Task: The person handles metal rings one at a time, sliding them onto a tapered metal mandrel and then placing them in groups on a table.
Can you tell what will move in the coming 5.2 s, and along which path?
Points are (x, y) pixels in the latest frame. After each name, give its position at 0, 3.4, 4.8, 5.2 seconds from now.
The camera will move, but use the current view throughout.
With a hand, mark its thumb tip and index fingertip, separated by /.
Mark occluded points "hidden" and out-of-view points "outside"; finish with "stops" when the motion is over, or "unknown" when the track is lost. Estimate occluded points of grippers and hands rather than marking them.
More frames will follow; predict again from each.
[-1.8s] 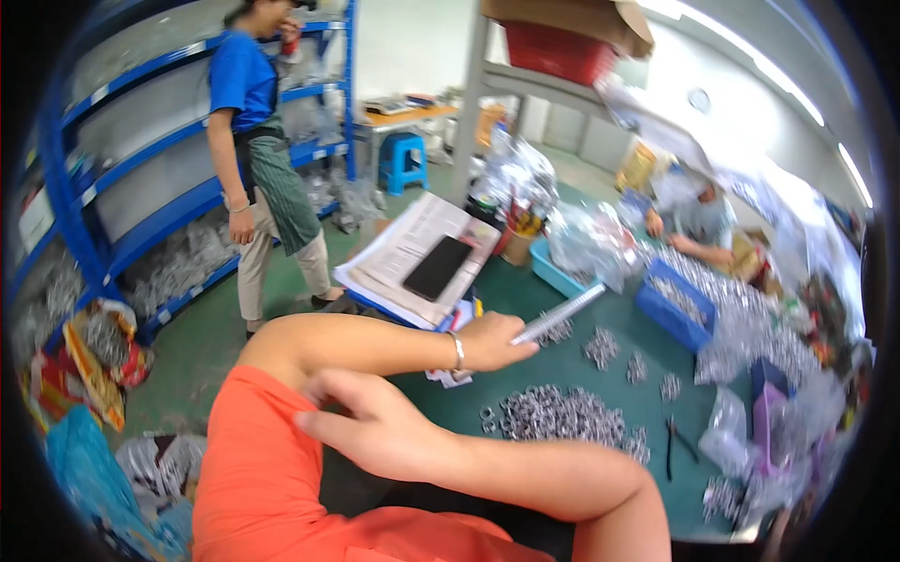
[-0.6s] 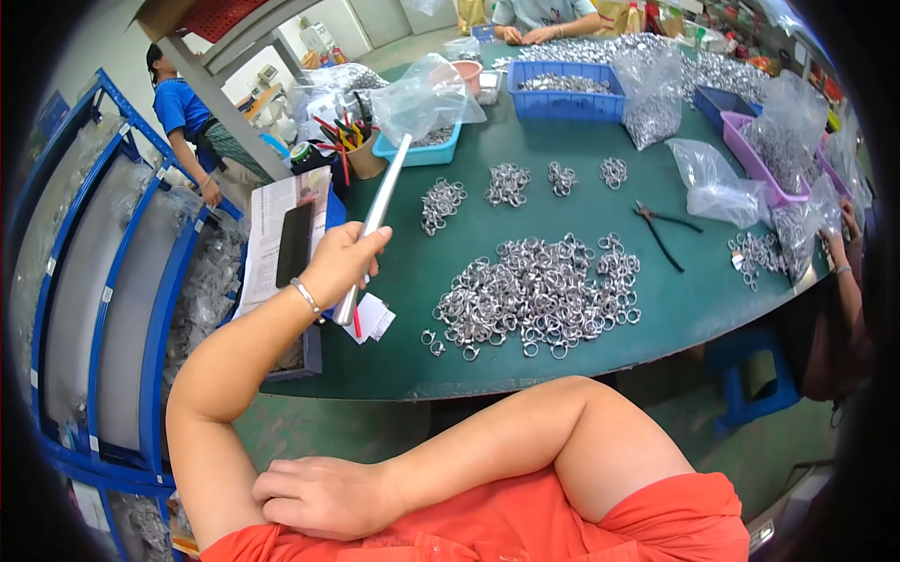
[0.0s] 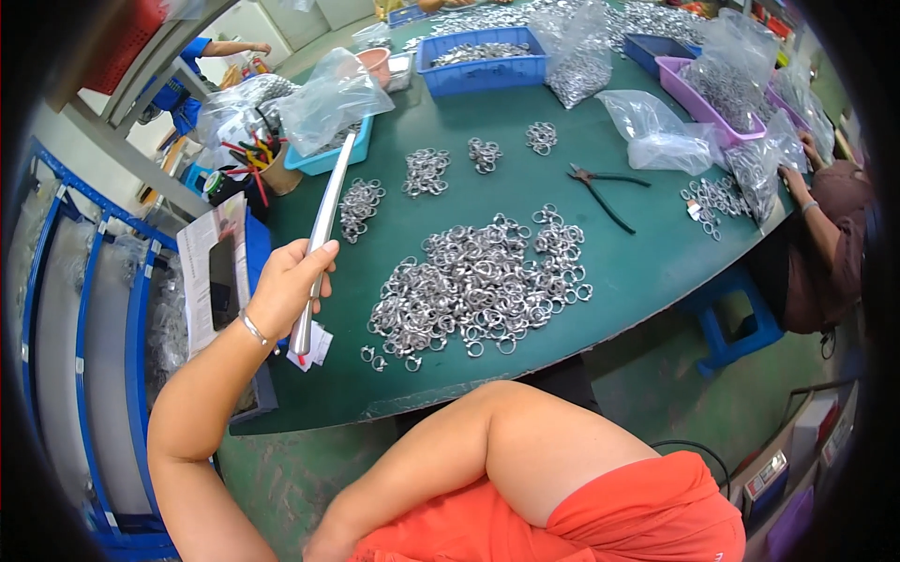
tapered metal mandrel: (323, 236) (638, 91) (604, 118) (532, 136)
left hand: (334, 241)/(329, 266) (189, 240)/(175, 234) (525, 223)/(523, 214) (467, 218)/(472, 221)
right hand: outside (566, 135)/(570, 129) (565, 156)/(572, 155) (513, 216)/(525, 202)

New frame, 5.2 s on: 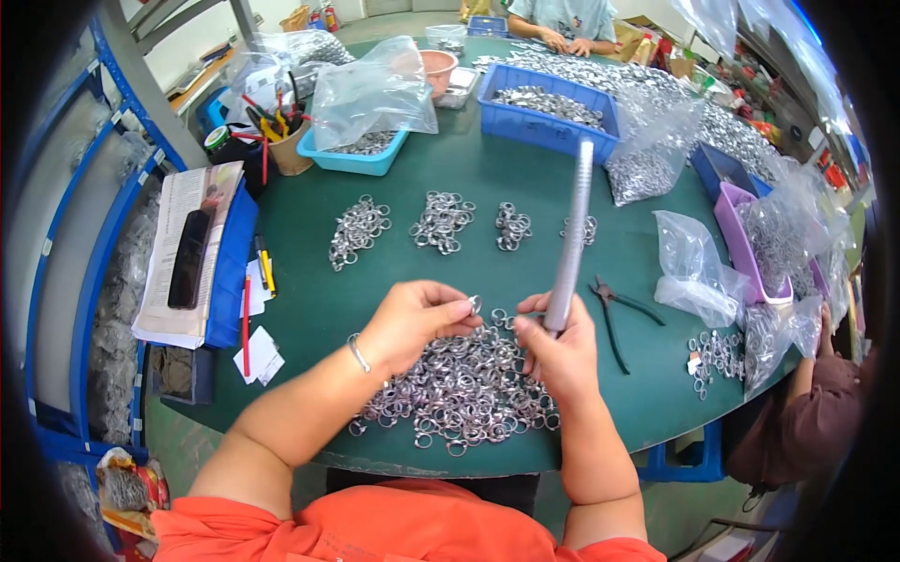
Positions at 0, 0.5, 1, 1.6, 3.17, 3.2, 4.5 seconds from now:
tapered metal mandrel: (574, 239) (518, 257) (498, 260) (553, 311) (552, 315) (548, 312) (664, 382)
silver metal ring: (474, 303) (466, 342) (465, 346) hidden hidden hidden hidden
left hand: (467, 301)/(470, 302) (451, 341)/(458, 344) (451, 345)/(458, 352) (451, 328)/(452, 320) (522, 362)/(534, 339) (521, 361)/(535, 337) (497, 370)/(508, 360)
right hand: (517, 320)/(535, 306) (465, 357)/(481, 331) (462, 356)/(472, 347) (526, 391)/(540, 374) (509, 371)/(519, 365) (506, 368)/(516, 362) (633, 389)/(620, 409)

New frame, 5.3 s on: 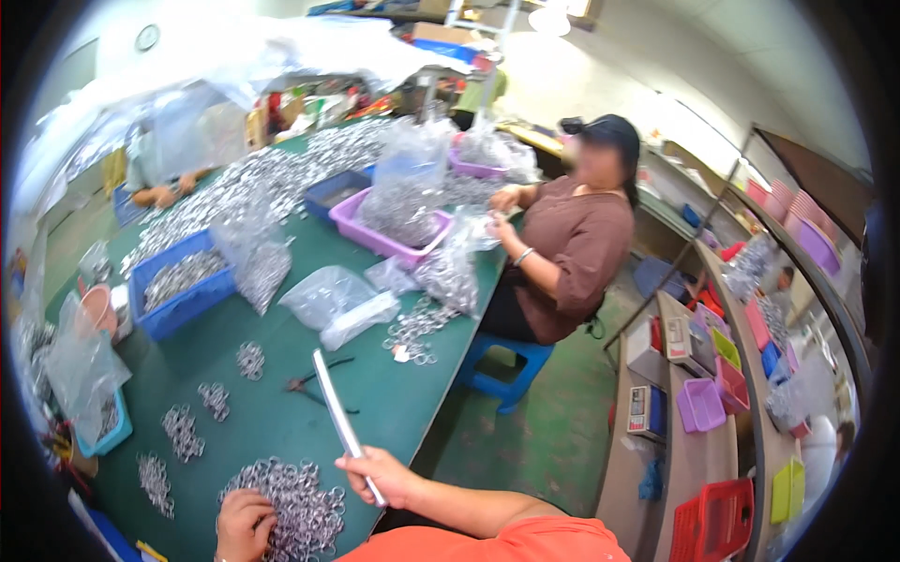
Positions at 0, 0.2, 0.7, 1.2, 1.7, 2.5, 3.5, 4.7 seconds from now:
tapered metal mandrel: (345, 429) (376, 414) (391, 425) (355, 420) (302, 411) (329, 413) (345, 467) (309, 508)
silver metal ring: hidden hidden hidden hidden (297, 489) (310, 496) (261, 481) (294, 507)
left hand: (269, 511)/(270, 505) (279, 515)/(276, 509) (259, 473)/(253, 469) (286, 457)/(282, 450) (297, 491)/(284, 470) (300, 501)/(297, 494) (254, 485)/(251, 474) (302, 520)/(289, 500)
right hand: (339, 458)/(345, 466) (368, 449)/(378, 457) (388, 452)/(394, 458) (351, 476)/(364, 468) (308, 490)/(318, 472) (322, 494)/(330, 477) (376, 498)/(370, 480) (358, 523)/(339, 494)

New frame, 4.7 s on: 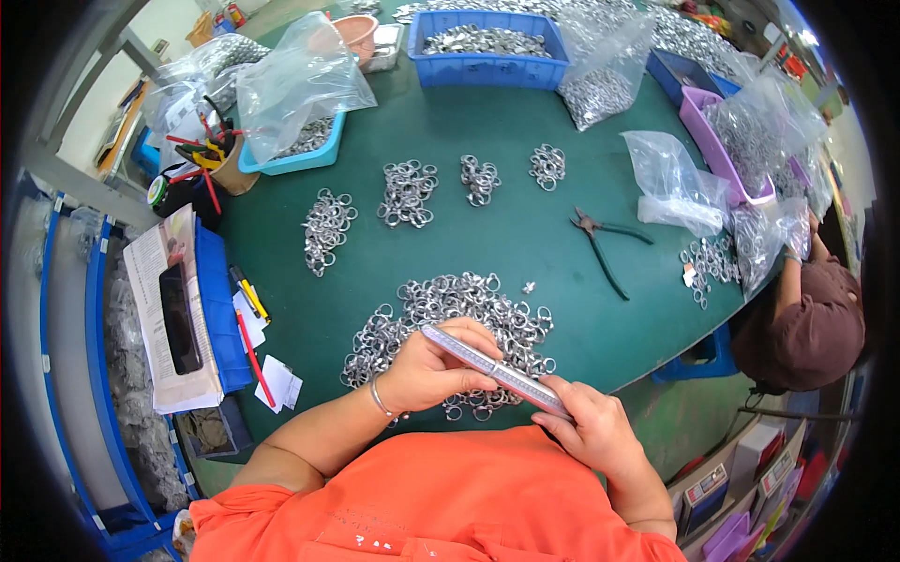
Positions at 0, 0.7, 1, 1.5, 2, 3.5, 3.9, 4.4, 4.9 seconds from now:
tapered metal mandrel: (499, 372) (512, 357) (490, 361) (490, 362) (532, 343) (593, 349) (588, 339) (570, 285) (558, 269)
silver metal ring: (496, 370) (448, 306) (472, 350) (485, 357) (529, 334) hidden hidden hidden hidden
silver metal ring: (529, 287) (529, 287) (529, 287) (529, 287) (529, 287) (529, 287) (531, 287) (515, 327) (498, 366)
left hand: (492, 388)/(498, 359) (441, 305)/(452, 289) (464, 362)/(473, 333) (484, 378)/(488, 350) (525, 344)/(529, 319) (491, 191)/(495, 193) (530, 287)/(524, 276) (507, 316)/(508, 310) (482, 342)/(486, 341)
right hand: (538, 421)/(549, 381) (545, 409)/(551, 378) (530, 411)/(537, 373) (531, 411)/(539, 371) (560, 399)/(567, 368) (596, 402)/(603, 383) (592, 393)/(601, 373) (540, 377)/(558, 344) (507, 367)/(525, 330)

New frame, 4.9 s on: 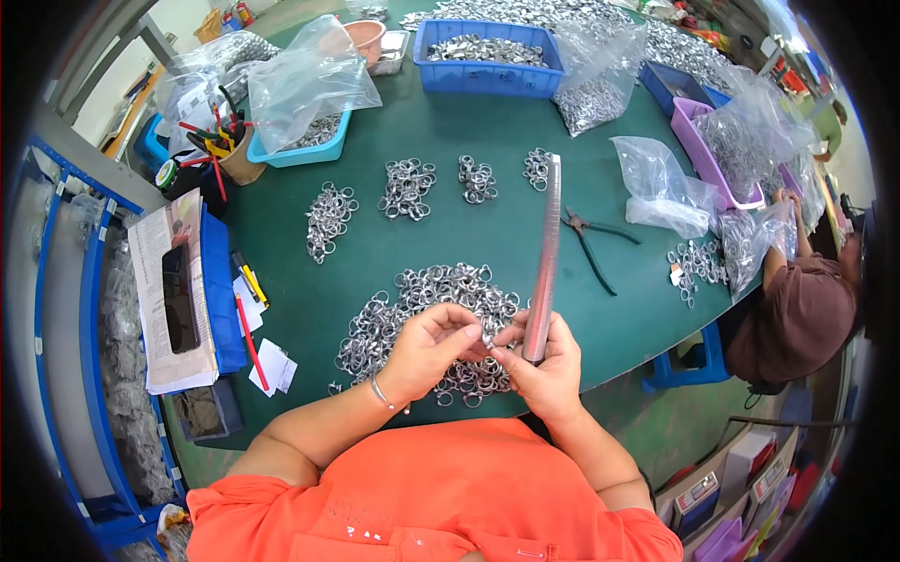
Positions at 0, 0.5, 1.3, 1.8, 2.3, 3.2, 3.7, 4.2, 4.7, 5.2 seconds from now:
tapered metal mandrel: (547, 259) (551, 261) (550, 264) (576, 268) (627, 328) (568, 262) (567, 266) (564, 272) (574, 270) (564, 272)
silver metal ring: hidden hidden hidden hidden hidden (506, 335) (504, 342) (503, 352) (499, 344) (476, 319)
left hand: (474, 327)/(478, 327) (479, 330)/(485, 337) (487, 340)/(487, 342) (489, 337)/(492, 336) (473, 309)/(470, 300) (497, 343)/(504, 337) (491, 349)/(493, 346) (495, 343)/(495, 339) (485, 334)/(490, 332) (468, 311)/(476, 306)
right hand: (498, 351)/(515, 317) (500, 350)/(518, 317) (502, 351)/(520, 318) (523, 345)/(540, 322) (592, 361)/(605, 345) (515, 343)/(534, 314) (513, 346)/(532, 318) (508, 355)/(528, 328) (517, 352)/(534, 325) (517, 355)/(533, 325)

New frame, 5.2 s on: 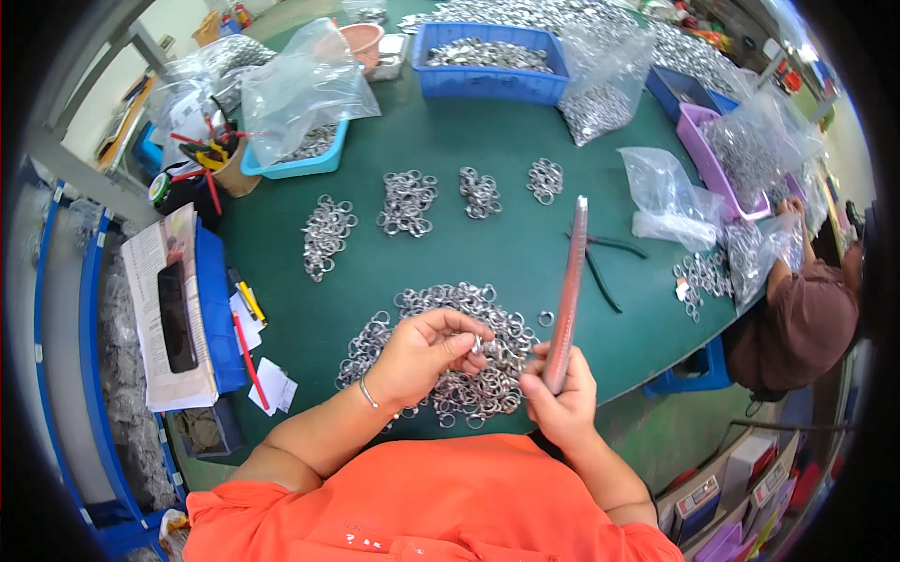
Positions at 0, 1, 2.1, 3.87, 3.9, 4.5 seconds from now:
tapered metal mandrel: (570, 295) (468, 368) (480, 365) (494, 346) (499, 345) (569, 336)
silver metal ring: (480, 344) (463, 365) (432, 324) (441, 306) (434, 291) (410, 208)
left hand: (471, 337)/(479, 331) (459, 385)/(463, 353) (426, 335)/(431, 305) (442, 308)/(450, 297) (425, 292)/(435, 282) (405, 211)/(404, 209)
right hand: (521, 380)/(537, 349) (513, 415)/(522, 374) (516, 415)/(522, 377) (532, 396)/(543, 372) (536, 396)/(545, 373) (571, 395)/(575, 382)

